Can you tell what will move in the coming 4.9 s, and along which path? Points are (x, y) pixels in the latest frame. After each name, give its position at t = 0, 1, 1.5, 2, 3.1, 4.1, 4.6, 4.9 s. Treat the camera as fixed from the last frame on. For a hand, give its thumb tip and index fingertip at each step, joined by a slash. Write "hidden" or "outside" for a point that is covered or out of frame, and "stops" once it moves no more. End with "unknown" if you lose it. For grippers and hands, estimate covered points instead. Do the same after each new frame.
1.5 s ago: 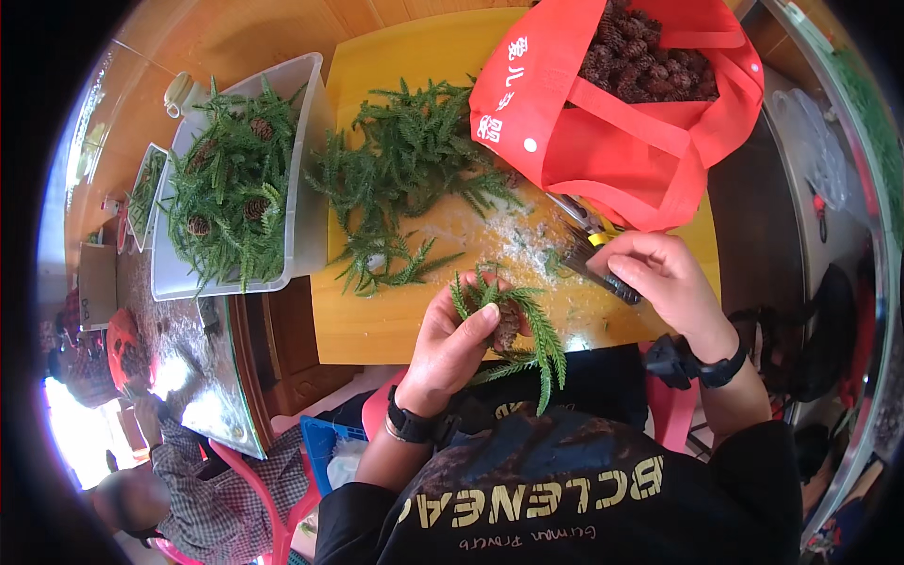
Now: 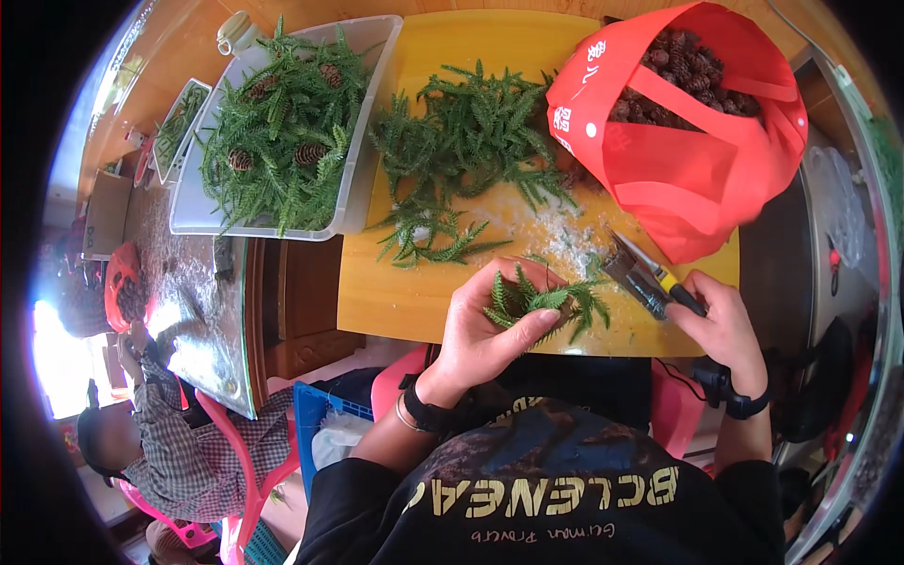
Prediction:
green sprig bunch with pine cone: (548, 304) (554, 334) (556, 334) (561, 338) (570, 338) (541, 314) (544, 313) (549, 309)
yellow and black needle-nose pliers: (661, 278) (664, 322) (665, 325) (677, 338) (694, 365) (662, 311) stops
left hand: (555, 317)/(543, 289) (570, 347)/(560, 319) (569, 348)/(558, 319) (575, 354)/(563, 323) (573, 353)/(573, 329) (559, 324)/(551, 304) (563, 315)/(555, 295) (551, 309)/(553, 295)
right hand: (675, 307)/(690, 303) (682, 359)/(706, 335) (686, 359)/(710, 337) (703, 359)/(723, 339) (750, 377)/(715, 410) (688, 346)/(703, 324) (692, 338)/(710, 326) (694, 336)/(710, 325)

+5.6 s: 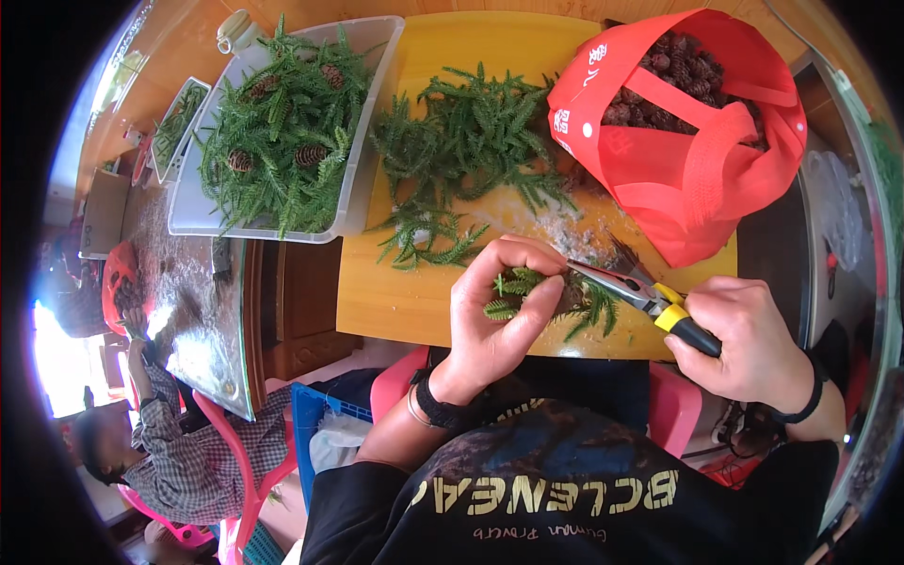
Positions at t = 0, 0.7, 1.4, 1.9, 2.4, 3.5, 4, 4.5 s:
green sprig bunch with pine cone: (562, 297) (562, 340) (558, 354) (558, 335) (562, 348) (556, 364) (570, 325) (570, 321)
yellow and black needle-nose pliers: (658, 302) (663, 302) (656, 309) (662, 300) (652, 299) (661, 310) (671, 287) (669, 288)
left hand: (552, 288)/(546, 269) (552, 328)/(544, 292) (550, 340)/(551, 310) (560, 330)/(549, 295) (557, 339)/(559, 310) (566, 345)/(573, 324) (575, 339)/(559, 292) (575, 331)/(561, 290)
right hand: (674, 343)/(704, 335) (685, 338)/(692, 313) (679, 321)/(702, 308) (686, 325)/(695, 308) (671, 316)/(678, 302) (684, 313)/(706, 303) (693, 310)/(699, 297) (690, 308)/(704, 297)

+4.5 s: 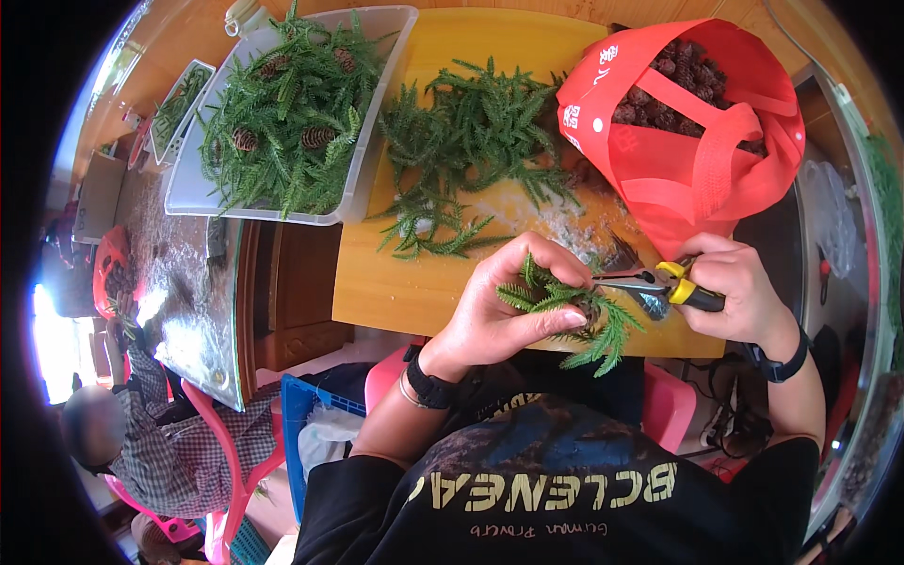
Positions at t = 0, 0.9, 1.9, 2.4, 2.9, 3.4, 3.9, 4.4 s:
green sprig bunch with pine cone: (576, 311) (578, 306) (569, 272) (567, 271) (550, 269) (570, 289) (569, 316) (566, 339)
yellow and black needle-nose pliers: (670, 284) (678, 285) (656, 286) (662, 283) (666, 288) (688, 272) (660, 289) (650, 298)
left hand: (581, 321)/(568, 280) (585, 319)/(564, 284) (554, 283)/(558, 263) (571, 275)/(558, 264) (567, 280)/(553, 251) (566, 285)/(546, 250) (560, 304)/(548, 265) (564, 322)/(556, 291)
right hand: (690, 304)/(704, 293) (703, 314)/(725, 300) (664, 325)/(685, 311) (675, 310)/(696, 307) (676, 338)/(693, 311) (699, 324)/(721, 300) (681, 326)/(685, 298) (669, 327)/(683, 303)

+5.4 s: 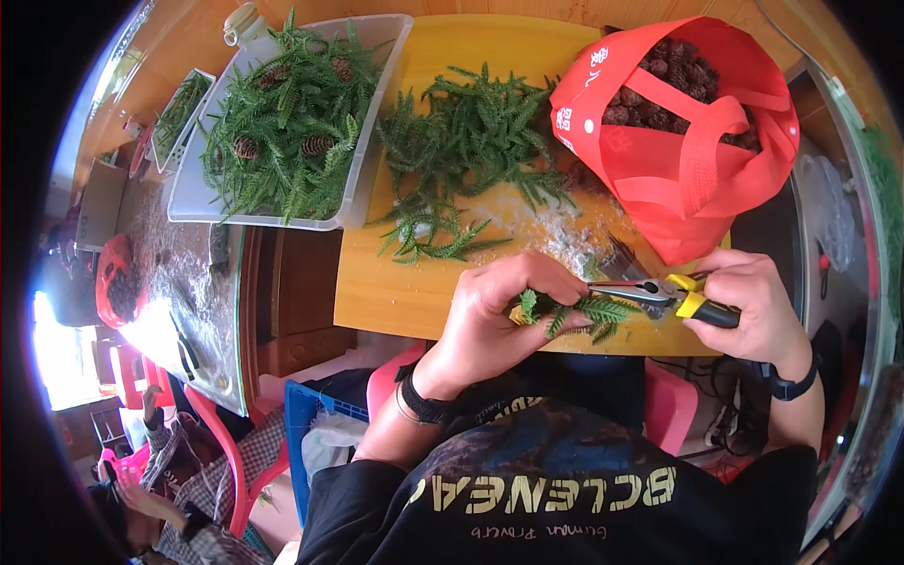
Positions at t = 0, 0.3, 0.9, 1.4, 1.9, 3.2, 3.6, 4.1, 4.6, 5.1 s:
green sprig bunch with pine cone: (572, 311) (573, 303) (579, 328) (576, 335) (558, 303) (564, 293) (573, 315) (574, 308) (564, 307) (561, 331)
yellow and black needle-nose pliers: (672, 295) (681, 292) (663, 292) (658, 298) (669, 292) (674, 293) (676, 285) (660, 284) (685, 274) (649, 303)
left hand: (584, 328)/(566, 301) (586, 305)/(576, 292) (569, 305)/(560, 271) (572, 339)/(560, 273) (582, 307)/(566, 288) (572, 296)/(560, 277) (567, 299)/(553, 276) (557, 281)/(564, 249) (544, 273)/(550, 246) (563, 294)/(549, 276)
right hand: (692, 324)/(711, 308) (700, 318)/(729, 312) (686, 326)/(683, 301) (674, 323)/(692, 302) (687, 322)/(707, 313) (687, 322)/(704, 308) (691, 330)/(698, 306) (670, 331)/(669, 309) (693, 321)/(686, 300) (661, 347)/(658, 318)

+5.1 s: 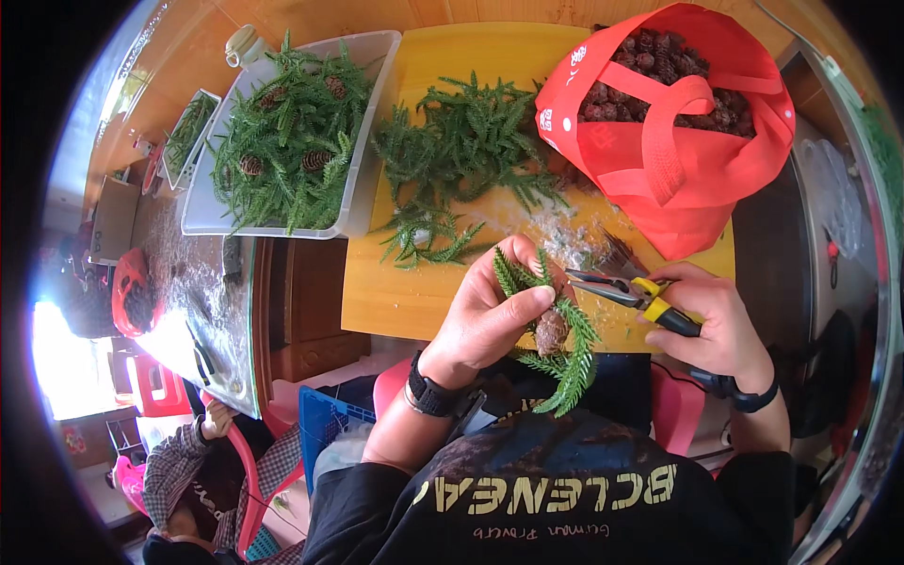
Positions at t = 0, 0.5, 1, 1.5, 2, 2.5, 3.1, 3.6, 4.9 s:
green sprig bunch with pine cone: (552, 328) (542, 348) (538, 345) (539, 338) (462, 277) (259, 145) (273, 157) hidden hidden
yellow and black needle-nose pliers: (641, 297) (619, 307) (594, 303) (587, 291) (645, 304) (663, 283) (681, 278) stops
left hand: (547, 290)/(534, 273) (556, 316)/(541, 294) (546, 312)/(540, 290) (548, 306)/(540, 287) (450, 262)/(444, 231) (240, 125)/(236, 107) (193, 143)/(176, 130) (483, 235)/(479, 195) (571, 191)/(570, 181)
right hand: (656, 342)/(652, 312) (647, 344)/(645, 323) (641, 337)/(654, 317) (641, 328)/(661, 315) (689, 297)/(706, 288) (683, 303)/(700, 288) (689, 305)/(700, 287) (631, 297)/(632, 283) (593, 230)/(594, 223)

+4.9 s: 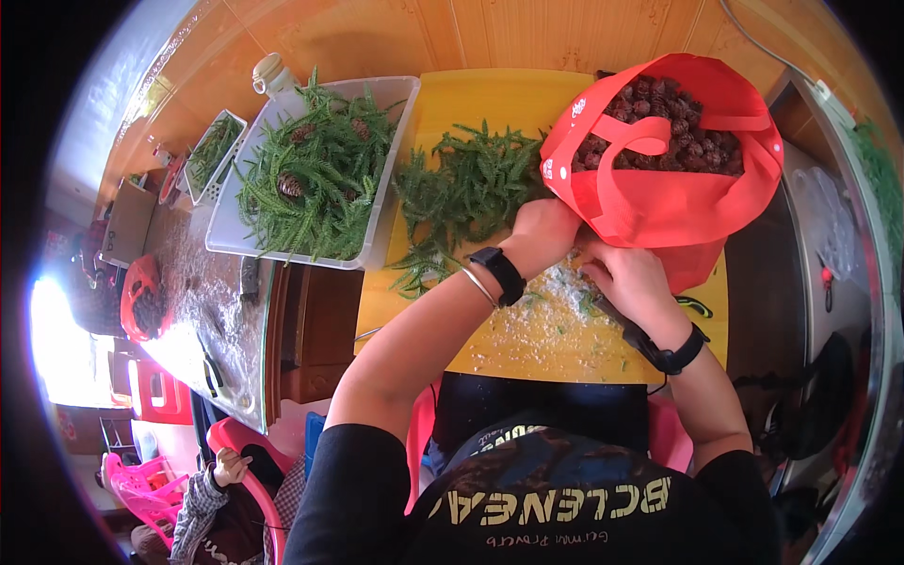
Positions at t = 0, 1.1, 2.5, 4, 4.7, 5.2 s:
small brown pine cone: hidden (520, 275) (540, 301) (535, 317) (544, 343) (547, 333)
thin wire piece: hidden (553, 284) (557, 288) (555, 308) (572, 315) (583, 320)
left hand: (572, 233)/(571, 223) (514, 288)/(499, 266) (550, 333)/(530, 279) (512, 310)/(524, 302) (543, 338)/(541, 331) (539, 322)/(547, 312)
right hand: (591, 269)/(592, 262) (578, 297)/(570, 284) (570, 300)/(574, 288) (572, 311)/(567, 297) (584, 338)/(562, 312) (589, 278)/(571, 261)

